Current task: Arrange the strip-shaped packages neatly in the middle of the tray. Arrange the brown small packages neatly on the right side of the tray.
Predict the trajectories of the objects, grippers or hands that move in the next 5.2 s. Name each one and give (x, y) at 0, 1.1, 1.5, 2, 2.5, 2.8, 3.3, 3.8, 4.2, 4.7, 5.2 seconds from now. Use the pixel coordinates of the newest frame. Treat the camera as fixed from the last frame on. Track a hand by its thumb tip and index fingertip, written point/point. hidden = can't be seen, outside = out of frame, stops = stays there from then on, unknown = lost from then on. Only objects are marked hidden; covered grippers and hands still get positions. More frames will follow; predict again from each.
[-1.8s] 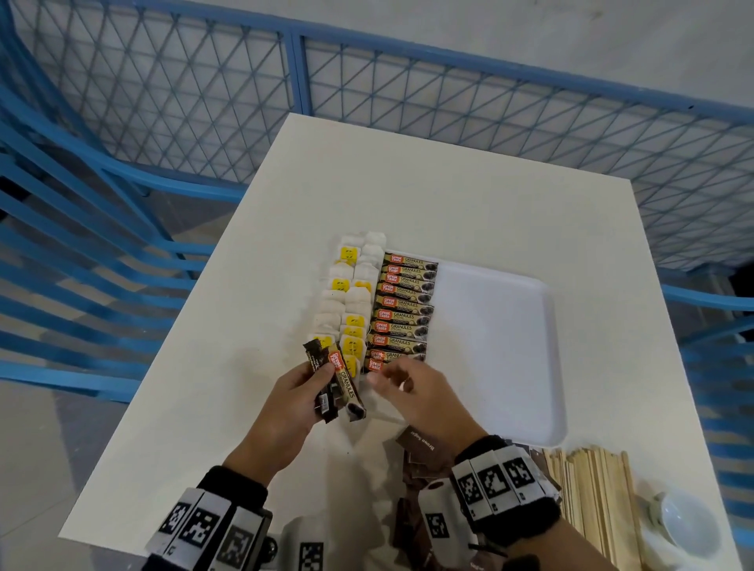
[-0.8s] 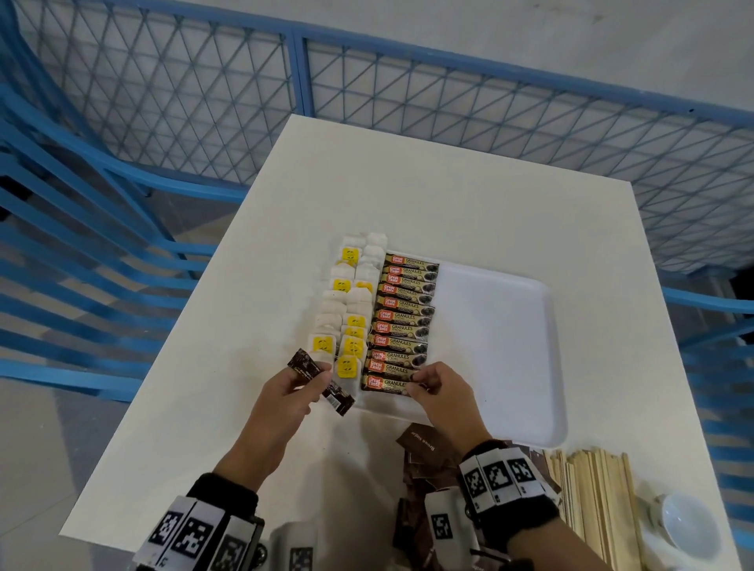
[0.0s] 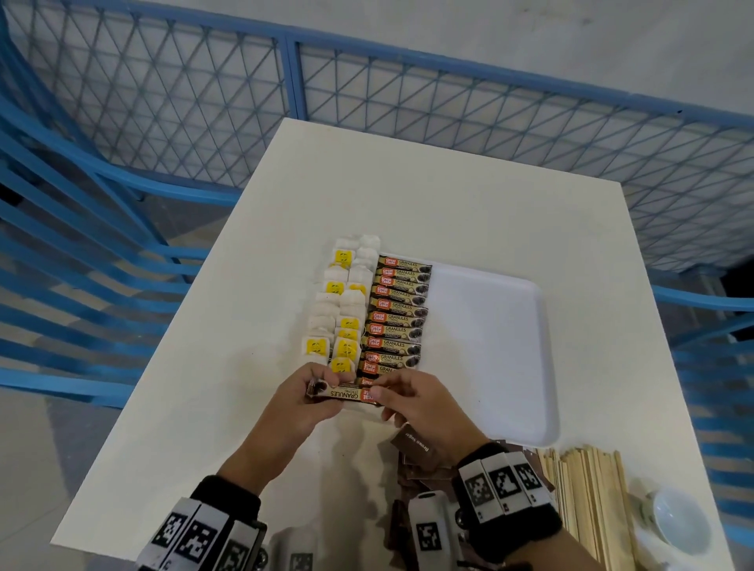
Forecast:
black and gold coffee stick: (348, 393) (367, 396) (374, 403) stops
bunch of brown sugar packets: hidden hidden hidden hidden hidden hidden (407, 447) (326, 461) (320, 452) (394, 455) (353, 450)
left hand: (340, 405)/(339, 387) (357, 411)/(356, 405) (353, 437)/(355, 438) (433, 491)/(443, 436) (425, 464)/(427, 446) (398, 433)/(412, 423) (425, 462)/(429, 437) (336, 454)/(354, 450) (324, 438)/(341, 423) (402, 462)/(405, 415) (375, 466)/(368, 420)
right hand: (373, 385)/(372, 388) (385, 402)/(381, 395) (390, 398)/(386, 390) (461, 441)/(456, 434) (462, 514)/(460, 468) (472, 475)/(456, 461) (422, 453)/(439, 454) (395, 493)/(407, 440) (406, 459)/(405, 446) (407, 445)/(414, 443) (389, 539)/(397, 457)

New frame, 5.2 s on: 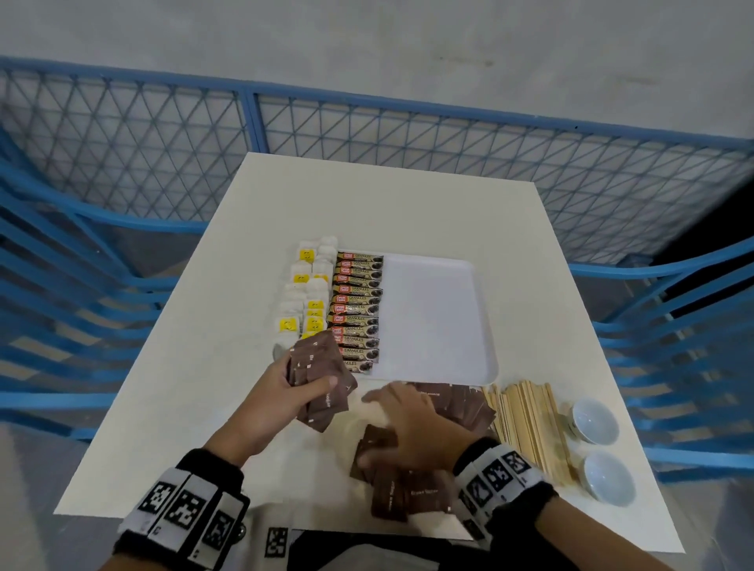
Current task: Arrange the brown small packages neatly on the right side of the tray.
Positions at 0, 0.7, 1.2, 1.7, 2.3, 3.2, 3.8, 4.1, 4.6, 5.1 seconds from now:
bunch of brown sugar packets: (320, 377) (300, 390) (307, 390) (305, 387) (333, 358) (385, 324) (356, 291) (332, 284) (334, 278) (339, 284)
brown sugar packet: hidden hidden hidden hidden hidden (398, 301) (415, 255) (405, 249) (400, 253) (398, 248)
left hand: (338, 382)/(332, 356) (312, 392)/(309, 364) (322, 392)/(315, 362) (330, 391)/(329, 374) (353, 373)/(349, 322) (408, 331)/(402, 311) (389, 301)/(370, 287) (361, 294)/(346, 277) (356, 291)/(350, 277) (359, 284)/(352, 270)
right hand: (358, 452)/(362, 396) (373, 459)/(360, 427) (372, 459)/(365, 432) (359, 378)/(359, 367) (343, 344)/(341, 332) (401, 306)/(398, 307) (417, 260)/(421, 255) (408, 250)/(410, 248) (404, 253)/(403, 248) (392, 244)/(392, 237)

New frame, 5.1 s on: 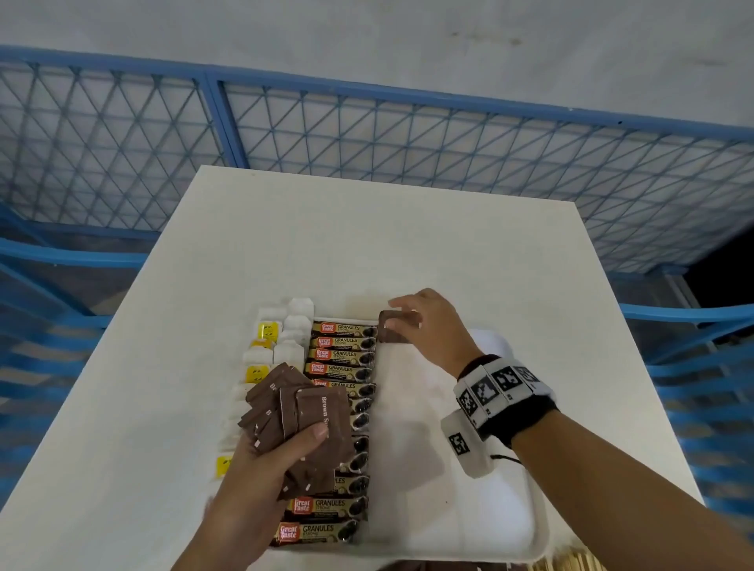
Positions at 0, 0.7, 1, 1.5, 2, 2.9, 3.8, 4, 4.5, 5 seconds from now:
brown sugar packet: hidden (339, 406) (369, 374) (443, 333) (435, 329) (428, 326) stops
brown sugar packet: hidden hidden hidden hidden hidden (334, 441) (389, 366) (404, 345) (395, 340) (395, 336)
left hand: (331, 434)/(324, 389) (331, 419)/(338, 381) (338, 419)/(333, 388) (342, 425)/(332, 395) (329, 425)/(327, 391) (338, 403)/(339, 379) (324, 419)/(323, 391) (327, 419)/(325, 393) (324, 418)/(322, 387) (329, 416)/(329, 383)
right hand: (388, 320)/(388, 304) (345, 395)/(333, 386) (376, 363)/(376, 339) (446, 328)/(441, 326) (435, 325)/(436, 317) (328, 431)/(350, 409) (396, 368)/(401, 358) (411, 348)/(417, 341) (402, 340)/(416, 333) (400, 334)/(419, 328)

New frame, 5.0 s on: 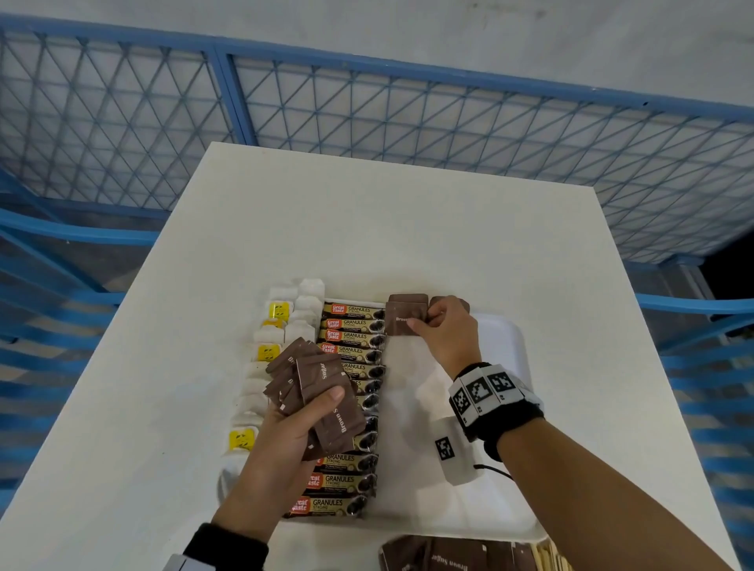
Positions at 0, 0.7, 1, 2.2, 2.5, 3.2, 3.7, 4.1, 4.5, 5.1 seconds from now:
brown sugar packet: hidden (344, 390) (373, 372) (446, 317) stops
brown sugar packet: hidden hidden hidden hidden hidden (359, 384) (390, 356) (406, 328) stops
left hand: (341, 396)/(340, 364) (320, 371)/(336, 353) (314, 373)/(321, 356) (323, 379)/(324, 358) (327, 378)/(326, 358) (346, 402)/(344, 376) (333, 395)/(329, 378) (333, 394)/(328, 375) (337, 393)/(333, 374) (334, 383)/(343, 366)
right hand: (411, 317)/(430, 312) (335, 402)/(339, 369) (374, 359)/(368, 351) (455, 323)/(469, 313) (440, 318)/(455, 307) (359, 383)/(357, 363) (403, 358)/(407, 351) (418, 331)/(428, 327) (416, 327)/(433, 319) (340, 405)/(356, 391)

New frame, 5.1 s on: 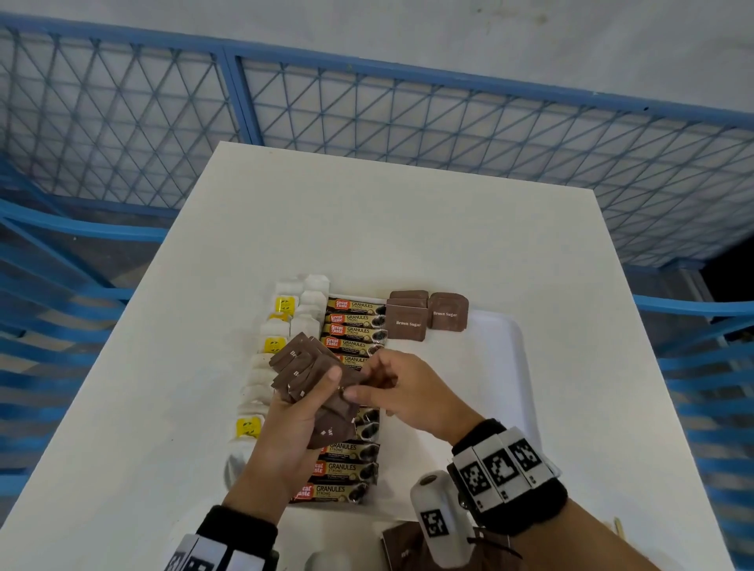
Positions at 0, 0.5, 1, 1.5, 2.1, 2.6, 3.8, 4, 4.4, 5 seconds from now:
bunch of brown sugar packets: (315, 387) (319, 391) (324, 390) (323, 388) (326, 389) (323, 394) (327, 390) (328, 388) (335, 392) (346, 391)
brown sugar packet: (348, 391) (367, 373) (452, 323) (447, 321) (456, 317) stops
brown sugar packet: hidden hidden hidden hidden (358, 376) (366, 373) (405, 331) stops
brown sugar packet: hidden hidden hidden hidden hidden hidden hidden hidden (357, 392) (450, 336)
left hand: (338, 372)/(347, 357) (347, 386)/(348, 366) (342, 382)/(345, 364) (337, 380)/(342, 359) (353, 378)/(363, 364) (354, 384)/(354, 364) (346, 387)/(343, 368) (346, 384)/(344, 365) (347, 372)/(354, 357) (361, 395)/(360, 373)
right hand: (344, 393)/(359, 381) (379, 384)/(377, 371) (462, 331)/(466, 325) (457, 323)/(471, 311) (359, 393)/(371, 391) (367, 389)/(362, 369) (409, 332)/(430, 314) (389, 337)/(396, 345) (351, 396)/(367, 388) (454, 343)/(454, 339)

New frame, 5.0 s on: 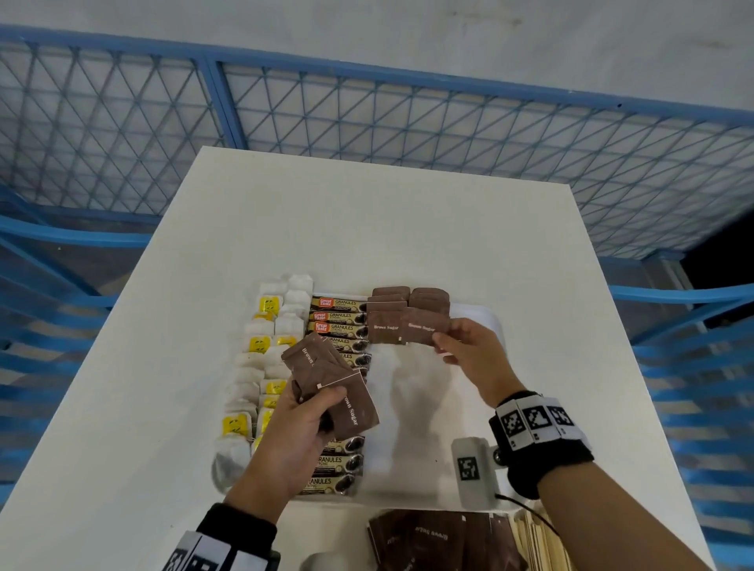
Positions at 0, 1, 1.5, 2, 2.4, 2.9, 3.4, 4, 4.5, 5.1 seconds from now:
bunch of brown sugar packets: (329, 385) (329, 381) (318, 378) (323, 381) (324, 381) (328, 379) (322, 378) (310, 383) (307, 388) (321, 389)
brown sugar packet: (351, 405) (357, 394) (356, 385) (392, 355) (435, 330) stops
brown sugar packet: hidden hidden hidden hidden hidden hidden (356, 377) (356, 376) (390, 336) (382, 333)
left hand: (343, 388)/(342, 367) (349, 382)/(342, 361) (345, 380)/(340, 362) (343, 382)/(339, 365) (342, 384)/(337, 366) (346, 385)/(344, 368) (352, 383)/(351, 365) (324, 368)/(328, 355) (318, 378)/(318, 362) (326, 382)/(327, 363)
right hand: (435, 335)/(434, 332) (432, 320)/(443, 315) (358, 395)/(370, 395) (395, 365)/(392, 357) (439, 335)/(449, 331) (433, 329)/(455, 316) (357, 381)/(362, 388) (368, 390)/(368, 387) (400, 344)/(407, 333) (381, 332)/(392, 328)

